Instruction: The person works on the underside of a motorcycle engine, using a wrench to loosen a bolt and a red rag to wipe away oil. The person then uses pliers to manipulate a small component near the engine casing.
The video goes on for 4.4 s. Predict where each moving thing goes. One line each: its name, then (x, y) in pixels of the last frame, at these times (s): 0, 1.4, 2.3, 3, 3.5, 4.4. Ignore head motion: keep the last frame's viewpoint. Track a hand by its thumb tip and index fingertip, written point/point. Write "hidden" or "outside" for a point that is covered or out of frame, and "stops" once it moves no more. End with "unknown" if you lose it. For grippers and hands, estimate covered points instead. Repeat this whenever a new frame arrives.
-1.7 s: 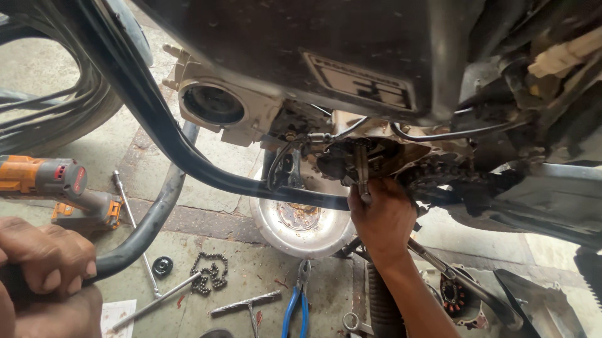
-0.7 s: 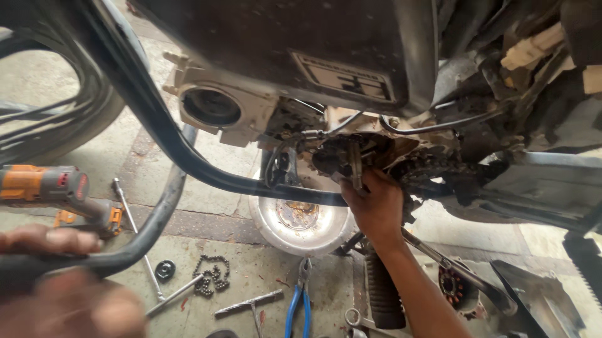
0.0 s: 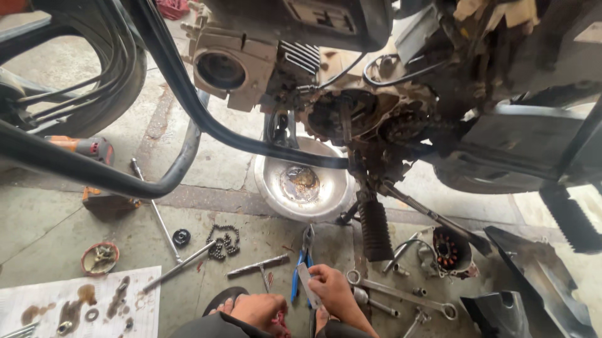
red rag: (280, 324) (266, 333) (264, 261) (275, 226) (175, 214) (199, 205)
T-handle socket wrench with twisted crossbar: (262, 269) (262, 269) (305, 205) (324, 205) (323, 219) (343, 205)
left hand: (282, 327)/(282, 312) (264, 312)/(257, 312) (286, 220)/(263, 222) (288, 190)/(284, 170) (267, 194)/(269, 165) (262, 204)/(275, 150)
right hand: (309, 279)/(311, 271) (263, 303)/(274, 280) (308, 232)/(306, 232) (319, 227)/(307, 244) (309, 243)/(299, 243) (329, 216)/(316, 225)

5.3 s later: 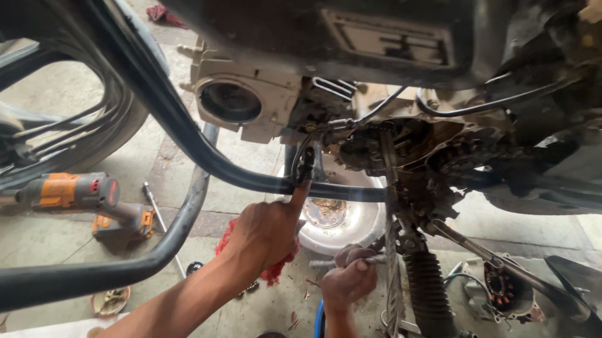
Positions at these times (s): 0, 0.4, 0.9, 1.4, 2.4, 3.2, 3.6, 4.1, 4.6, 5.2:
T-handle socket wrench with twisted crossbar: (386, 258) (365, 219) (367, 227) (369, 225) (372, 227) (372, 223) (384, 247) (374, 248) (366, 232) (359, 225)
right hand: (354, 248)/(342, 256) (342, 244)/(340, 250) (347, 244)/(338, 252) (348, 244)/(338, 255) (353, 246)/(338, 254) (353, 240)/(340, 251) (358, 248)/(341, 255) (344, 245)/(333, 253) (344, 242)/(328, 252) (343, 242)/(328, 248)

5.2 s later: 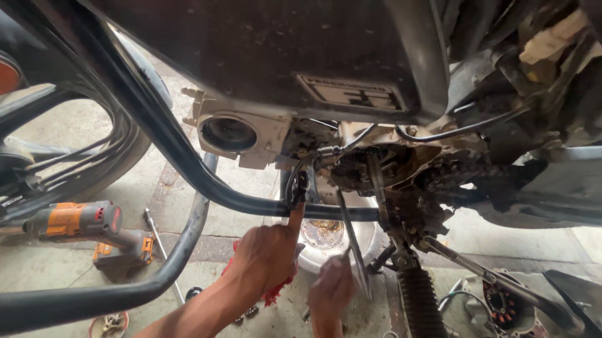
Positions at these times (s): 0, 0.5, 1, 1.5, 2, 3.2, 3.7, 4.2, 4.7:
red rag: (277, 288) (278, 289) (334, 304) (404, 207) (391, 218) (337, 201) (343, 189) (332, 247) (403, 187)
T-handle socket wrench with twisted crossbar: (352, 245) (338, 275) (325, 286) (310, 299) (293, 313) stops
left hand: (298, 248)/(294, 198) (303, 251)/(294, 197) (339, 283)/(333, 263) (346, 314)/(340, 259) outside/(330, 285) (307, 326)/(299, 282) outside/(307, 290) (306, 325)/(299, 272) (310, 323)/(305, 271)
right hand: (340, 263)/(326, 269) (330, 297)/(321, 320) (320, 291)/(314, 285) (361, 184)/(404, 174) (386, 229)/(406, 214) (354, 198)/(368, 193) (343, 192)/(359, 181) (345, 255)/(361, 238) (392, 201)/(408, 188)

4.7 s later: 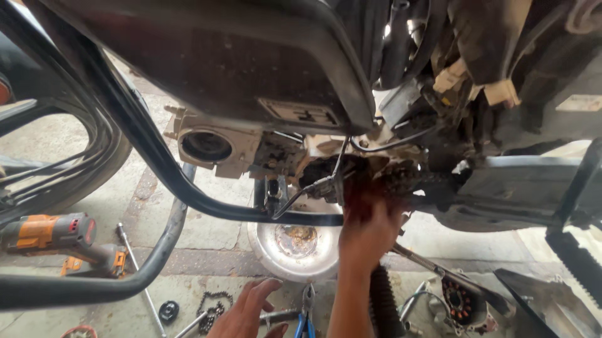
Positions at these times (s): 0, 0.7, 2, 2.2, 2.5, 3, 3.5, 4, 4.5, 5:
red rag: (365, 195) (301, 323) (234, 319) (226, 318) outside outside (288, 318) (298, 201) (289, 180) (285, 177)
flat metal scraper blade: hidden hidden hidden hidden hidden hidden hidden (357, 235) (356, 178) (356, 179)
black clutch cable with metal bracket: (321, 184) (321, 184) (321, 184) (321, 184) (321, 184) (321, 184) (321, 184) (289, 147) stops
left hand: (284, 326)/(279, 277) (303, 317)/(315, 282) (228, 318)/(229, 314) (226, 321)/(221, 315) outside/(216, 324) (248, 328)/(234, 321) (290, 319)/(288, 306) (307, 203)/(300, 184) (306, 174)/(292, 170) (305, 168)/(297, 172)
right hand: (356, 208)/(369, 196) (320, 308)/(327, 292) (294, 332)/(298, 328) outside/(308, 331) outside outside outside/(288, 333) (362, 257)/(365, 239) (354, 182)/(359, 174) (354, 180)/(363, 170)

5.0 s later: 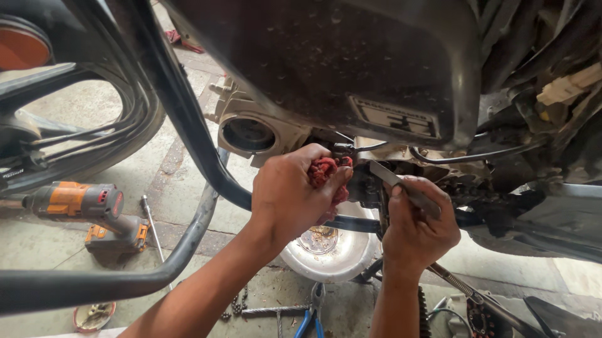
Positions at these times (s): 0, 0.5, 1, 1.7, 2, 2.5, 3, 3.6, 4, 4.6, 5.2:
flat metal scraper blade: (402, 187) (399, 194) (401, 197) (376, 190) (385, 189) (379, 184) (388, 185) (390, 186) (394, 189) (381, 181) (392, 180)
black clutch cable with metal bracket: (343, 148) (345, 156) (341, 168) (342, 160) (345, 155) (343, 150) (343, 151) (345, 153) (347, 155) (347, 153) (348, 147)
right hand: (398, 187)/(411, 178) (395, 189)/(404, 185) (402, 193)/(409, 196) (381, 187)/(389, 186) (388, 188)/(398, 183) (383, 182)/(391, 178) (390, 184)/(399, 181) (391, 185)/(400, 182) (393, 187)/(403, 185) (378, 180)/(381, 176) (397, 179)/(391, 167)

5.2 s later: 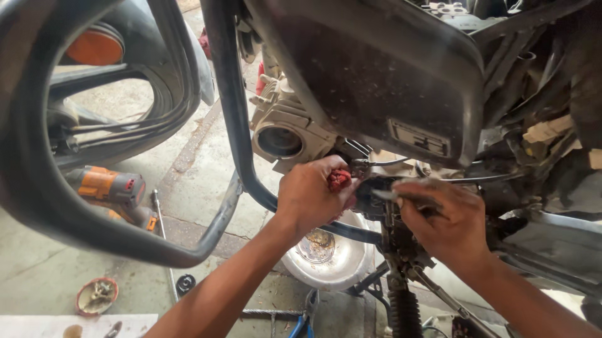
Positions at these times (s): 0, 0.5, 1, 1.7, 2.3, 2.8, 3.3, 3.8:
flat metal scraper blade: (397, 197) (394, 189) (384, 190) (382, 190) (384, 194) (388, 190) (380, 190) (379, 188)
right hand: (401, 196)/(397, 185) (391, 189)/(396, 186) (386, 191)/(387, 187) (383, 192)/(386, 187) (383, 189)/(386, 185) (385, 190)/(388, 184) (374, 192)/(374, 187) (382, 191)/(385, 186)

